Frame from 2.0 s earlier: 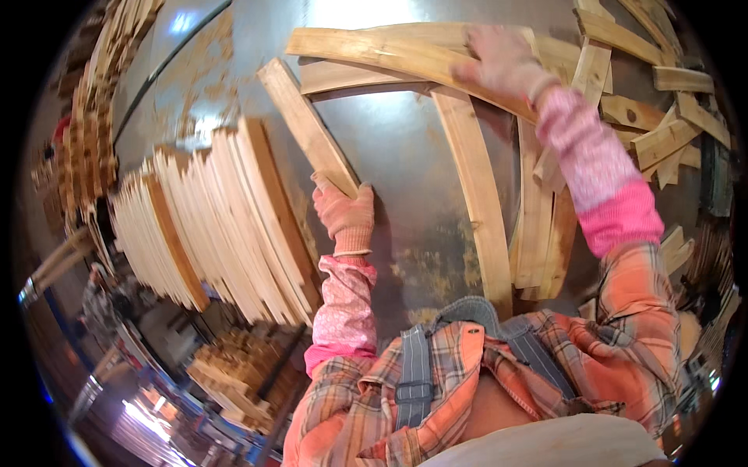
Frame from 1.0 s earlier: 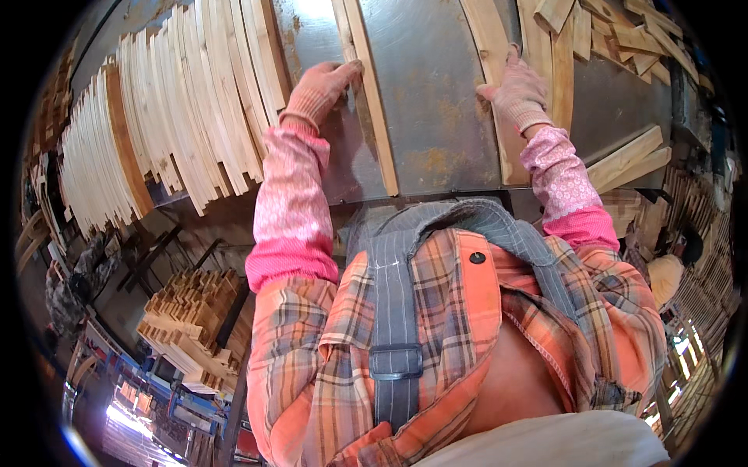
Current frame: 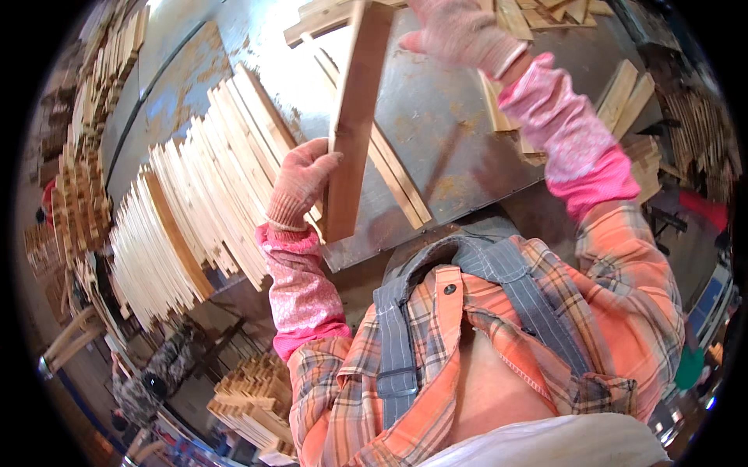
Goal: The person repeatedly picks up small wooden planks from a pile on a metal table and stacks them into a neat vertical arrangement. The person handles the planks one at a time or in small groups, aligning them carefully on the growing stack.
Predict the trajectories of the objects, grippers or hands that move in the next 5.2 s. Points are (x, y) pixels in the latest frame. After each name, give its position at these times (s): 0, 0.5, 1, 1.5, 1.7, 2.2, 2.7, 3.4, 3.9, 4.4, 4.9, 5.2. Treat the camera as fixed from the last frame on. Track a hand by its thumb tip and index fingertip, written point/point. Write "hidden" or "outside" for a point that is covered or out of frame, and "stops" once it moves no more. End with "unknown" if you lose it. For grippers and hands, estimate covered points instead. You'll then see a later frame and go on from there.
pale wooden plank: (380, 152) (357, 137) (343, 129) (346, 130) (356, 136) (354, 130) (342, 138) (341, 138) (313, 170) (183, 202) (208, 210) (179, 234)
wide wooden plank: (356, 117) (575, 73) (599, 110) (611, 98) stops
light wooden plank: (480, 59) (480, 59) (480, 59) (482, 51) (470, 51) (479, 67) (355, 137) (355, 138) (333, 165) (198, 198) (185, 211) (179, 218)
yellowish wooden plank: (522, 74) (522, 74) (522, 74) (522, 74) (522, 74) (522, 74) (522, 74) (375, 141) (350, 165) (206, 202) (194, 221) (189, 229)
pair of wooden planks: (339, 14) (339, 14) (339, 14) (339, 14) (339, 14) (339, 14) (339, 14) (339, 14) (339, 14) (339, 14) (339, 14) (369, 4)
narrow wooden plank: hidden hidden hidden hidden hidden hidden (487, 71) (487, 71) (487, 71) (487, 71) (487, 71) (471, 83)
broad pale wooden plank: hidden hidden hidden hidden hidden hidden (527, 84) (527, 84) (508, 55) (489, 62) (486, 44) (461, 60)
left hand: (338, 154)/(345, 148) (350, 114)/(311, 112) (361, 128)/(342, 124) (364, 142)/(334, 143) (375, 142)/(346, 145) (370, 132)/(352, 136) (368, 140)/(317, 145) (380, 142)/(318, 145) (287, 161)/(309, 141) (196, 208)/(193, 207) (193, 189)/(184, 195) (284, 31)/(264, 30)
right hand: (401, 36)/outside (580, 143)/(576, 140) (611, 134)/(616, 136) (451, 22)/(453, 3) (466, 63)/(461, 26) (493, 72)/(492, 50) (402, 161)/(398, 140) (409, 184)/(410, 167) (502, 98)/(507, 81) (504, 118)/(506, 92) (495, 134)/(516, 110) (464, 121)/(495, 100)

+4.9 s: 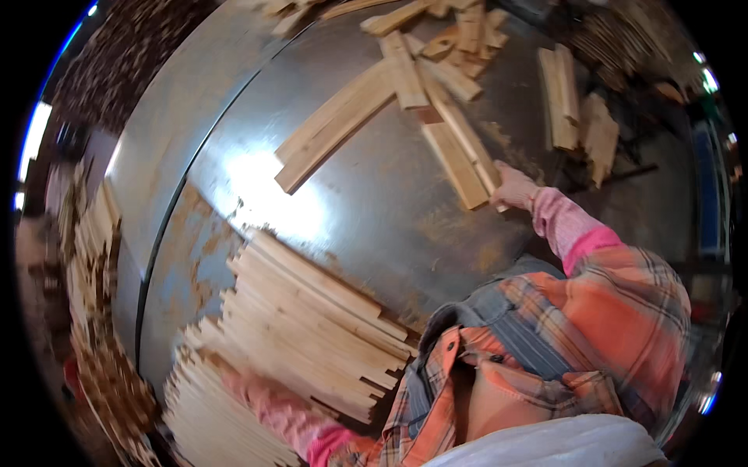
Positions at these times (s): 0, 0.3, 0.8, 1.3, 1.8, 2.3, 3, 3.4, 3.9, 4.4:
pale wooden plank: (275, 383) (256, 415) (256, 415) (256, 415) (256, 415) (256, 415) (256, 415) hidden hidden hidden
pair of wooden planks: (337, 123) (336, 133) (346, 128) (380, 214) (386, 232) (382, 271) (315, 308) (273, 409) (243, 382) hidden
narrow wooden plank: (450, 158) (452, 166) (425, 147) (412, 190) (415, 221) (412, 194) hidden hidden hidden hidden
broad pale wooden plank: (462, 131) (450, 150) (428, 135) (428, 171) (428, 199) (431, 175) (432, 187) (418, 190) (415, 137) outside
left hand: (248, 368)/(240, 377) (277, 190)/(254, 194) (329, 167)/(303, 171) (402, 254)/(402, 252) (438, 260)/(416, 260) (416, 287)/(399, 292) (342, 326)/(325, 329) (282, 418)/(264, 426) (267, 393)/(254, 403) (309, 104)/(292, 95)
right hand: (495, 197)/(496, 166) (465, 201)/(477, 168) (444, 195)/(451, 162) (459, 230)/(442, 233) (462, 266)/(449, 264) (491, 223)/(482, 199) (479, 207)/(467, 206) (467, 219)/(459, 221) (464, 186)/(462, 186) (453, 23)/(464, 27)

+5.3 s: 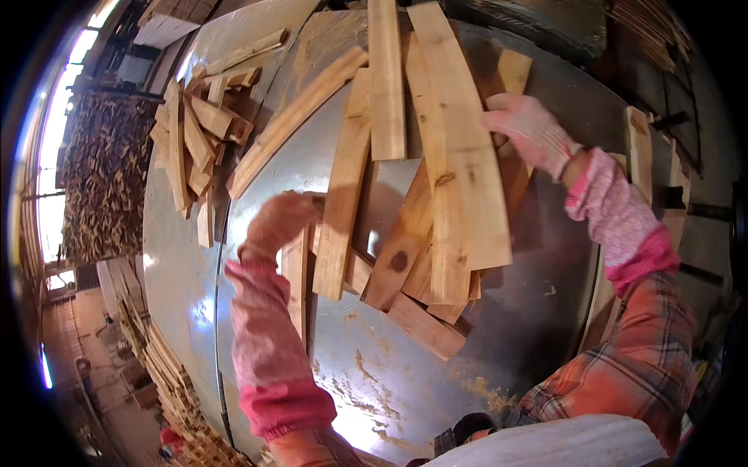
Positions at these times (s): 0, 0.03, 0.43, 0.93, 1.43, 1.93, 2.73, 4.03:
broad pale wooden plank: (465, 134) (469, 141) (469, 141) (470, 140) (418, 342) (447, 417) outside outside
wooden plank with dark round knot: (406, 233) (406, 233) (406, 233) (406, 233) (434, 411) (436, 403) hidden (437, 400)
slim wooden plank: (296, 274) (296, 274) (296, 274) (296, 274) (296, 274) (260, 326) (393, 443) (355, 432)
tan wooden plank: (292, 119) (292, 119) (313, 97) (375, 102) (377, 355) (309, 365) (369, 465) outside
golden wooden plank: (346, 181) (346, 181) (346, 181) (405, 195) (408, 407) (415, 406) stops
left hand: (311, 215)/(308, 195) (305, 199)/(299, 185) (280, 145)/(261, 121) (398, 121)/(372, 128) (371, 343)/(363, 343) (294, 387)/(284, 383) outside/(366, 451) outside
right hand: (485, 124)/(491, 116) (496, 116)/(503, 108) (521, 117)/(535, 86) (473, 108)/(496, 100) (406, 302)/(404, 256) (476, 377)/(478, 327) outside/(440, 446) (442, 447)/(438, 428)

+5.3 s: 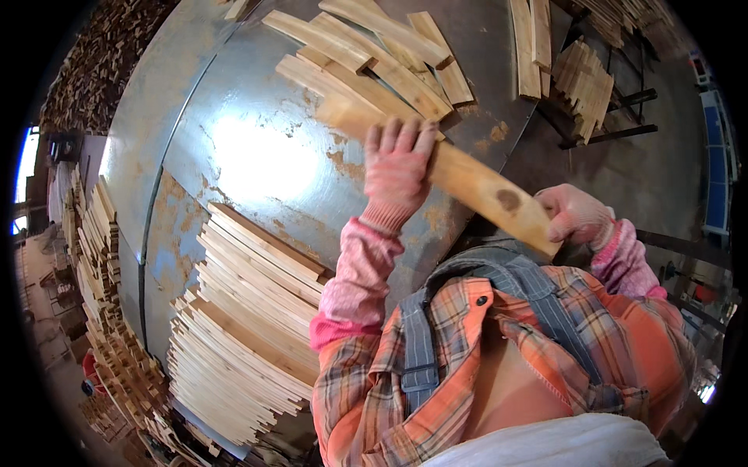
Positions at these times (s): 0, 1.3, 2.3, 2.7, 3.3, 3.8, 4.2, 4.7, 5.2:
thin pale wooden plank: (318, 41) (318, 41) (310, 46) (307, 177) (297, 185) (311, 207) (312, 210) (303, 203) (298, 199)
smooth wooden plank: hidden hidden (371, 96) (362, 85) (318, 174) (324, 195) (323, 198) (315, 200) (309, 194)
pinkish wooden plank: (321, 82) (321, 82) (321, 82) (321, 82) (321, 82) (343, 130) (343, 135) (326, 187) (313, 183)
long pale wooden plank: hidden hidden (380, 64) (380, 64) (380, 64) (380, 64) (380, 64) (380, 64) (323, 179)
knotty yellowish wooden plank: (386, 29) (386, 29) (370, 11) (405, 70) stops
right hand: (549, 232)/(527, 220) (559, 74)/(557, 76) (406, 53)/(399, 38) (416, 146)/(417, 106) (387, 225)/(374, 192) (385, 160)/(381, 125) (366, 176)/(358, 137) (371, 172)/(363, 153) (385, 211)/(381, 193)

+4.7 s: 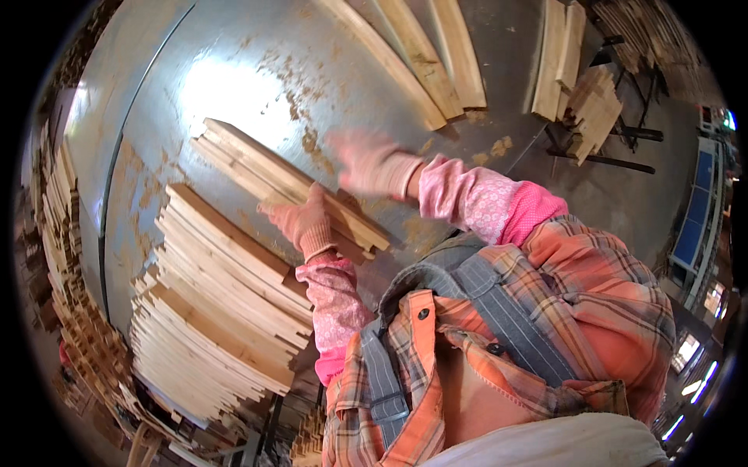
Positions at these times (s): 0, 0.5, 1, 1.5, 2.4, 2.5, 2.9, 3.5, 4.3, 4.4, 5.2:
thin pale wooden plank: (271, 196) (265, 192) (269, 244) (211, 321) (214, 313) (214, 313) (214, 313) (214, 313) (214, 313) (214, 313) hidden
smooth wooden plank: (284, 189) (278, 182) (286, 222) (223, 309) hidden hidden hidden hidden hidden hidden hidden
pinkish wooden plank: (298, 181) (285, 175) (295, 217) (231, 302) hidden hidden hidden hidden hidden hidden hidden
long pale wooden plank: (388, 61) (295, 170) (301, 213) (237, 302) hidden hidden hidden hidden hidden hidden hidden
knotty yellowish wooden plank: (421, 56) (421, 56) (400, 49) (370, 85) (319, 121) (320, 115) outside outside (354, 114) (345, 120) (266, 253)
short wooden plank: (459, 53) (459, 53) (459, 53) (459, 53) (459, 53) (459, 53) (471, 32) outside (445, 47) (442, 62) (384, 30)
long wooden plank: hidden hidden hidden hidden outside outside outside outside (353, 21) (349, 15) (329, 102)
left hand: (318, 187)/(256, 211) (317, 178)/(261, 206) (250, 248)/(265, 199) (202, 336)/(196, 329) (356, 152)/(354, 152) (350, 148)/(348, 145) (278, 7)/outside outside (368, 208)/(317, 184) (366, 208)/(318, 188) (282, 221)/(302, 206)
right hand: (352, 171)/(346, 145) (362, 215)/(359, 191) (434, 87)/(443, 61) (400, 126)/(405, 102) (386, 216)/(385, 174) (401, 171)/(403, 132) (467, 49)/(485, 42) outside (445, 64)/(439, 63) (444, 80)/(437, 78) (334, 101)/(330, 93)

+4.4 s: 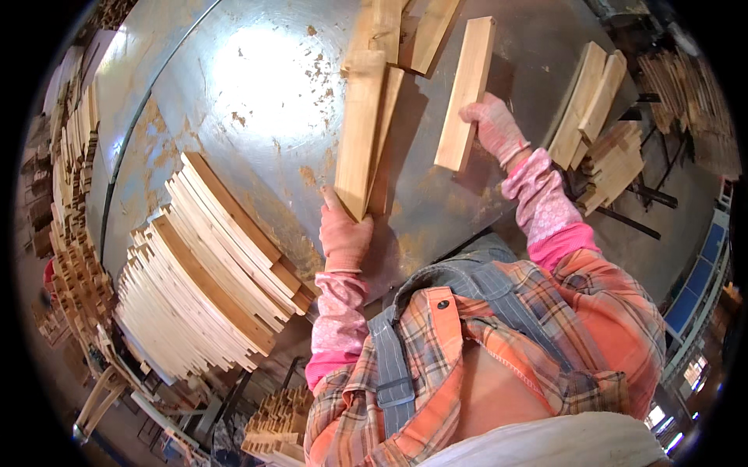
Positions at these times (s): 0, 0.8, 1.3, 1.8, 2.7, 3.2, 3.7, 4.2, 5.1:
knotty yellowish wooden plank: (359, 134) (279, 213) (290, 211) (284, 212) (226, 266) hidden hidden hidden hidden
short wooden plank: (465, 93) (413, 54) (413, 54) (413, 54) hidden hidden hidden hidden hidden
long wooden plank: (386, 29) (350, 112) (339, 168) (286, 204) (240, 260) hidden hidden hidden hidden
brownish wooden plank: hidden hidden hidden (356, 10) (356, 10) (330, 0) (295, 122) outside (324, 141)
light knotty wooden plank: hidden hidden hidden outside outside outside (379, 48) (478, 36) (380, 109)
golden brown wooden plank: hidden hidden hidden (383, 1) (383, 1) outside (343, 82) (343, 82) (351, 128)
left hand: (367, 216)/(326, 188) (286, 212)/(307, 202) (313, 211)/(300, 198) (313, 198)/(274, 204) (218, 262)/(196, 263) (366, 30)/(314, 23) (335, 158)/(296, 145) (309, 51)/(276, 33) (366, 224)/(309, 212)
right hand: (466, 109)/(461, 105) (358, 108)/(356, 99) (371, 163)/(372, 160) (323, 228)/(329, 189) (433, 65)/(452, 58) outside (375, 68)/(394, 64) (477, 39)/(481, 42) (373, 144)/(392, 100)

